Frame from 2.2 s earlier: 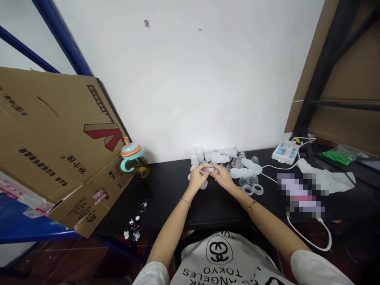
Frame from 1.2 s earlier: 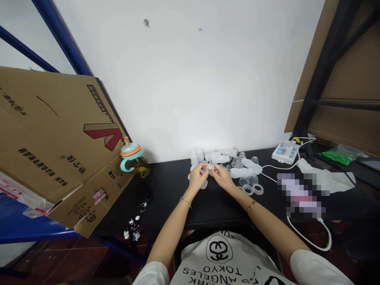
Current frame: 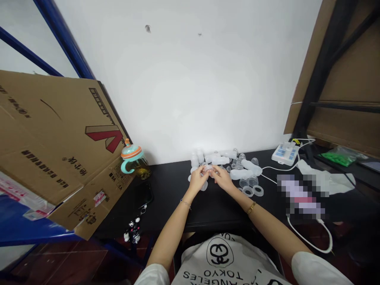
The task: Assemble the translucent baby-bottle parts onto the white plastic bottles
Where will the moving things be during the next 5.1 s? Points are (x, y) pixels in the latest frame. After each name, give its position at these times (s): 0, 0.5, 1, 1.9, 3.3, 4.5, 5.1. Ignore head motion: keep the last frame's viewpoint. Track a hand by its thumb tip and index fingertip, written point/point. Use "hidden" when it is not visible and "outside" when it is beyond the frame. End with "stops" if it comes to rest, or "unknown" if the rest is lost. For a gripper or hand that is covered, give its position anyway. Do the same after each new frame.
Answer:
left hand: (209, 171)/(209, 170) (209, 171)/(209, 173) (209, 172)/(209, 173) (209, 171)/(208, 176) (209, 171)/(207, 178) (210, 171)/(208, 173) (209, 170)/(209, 171)

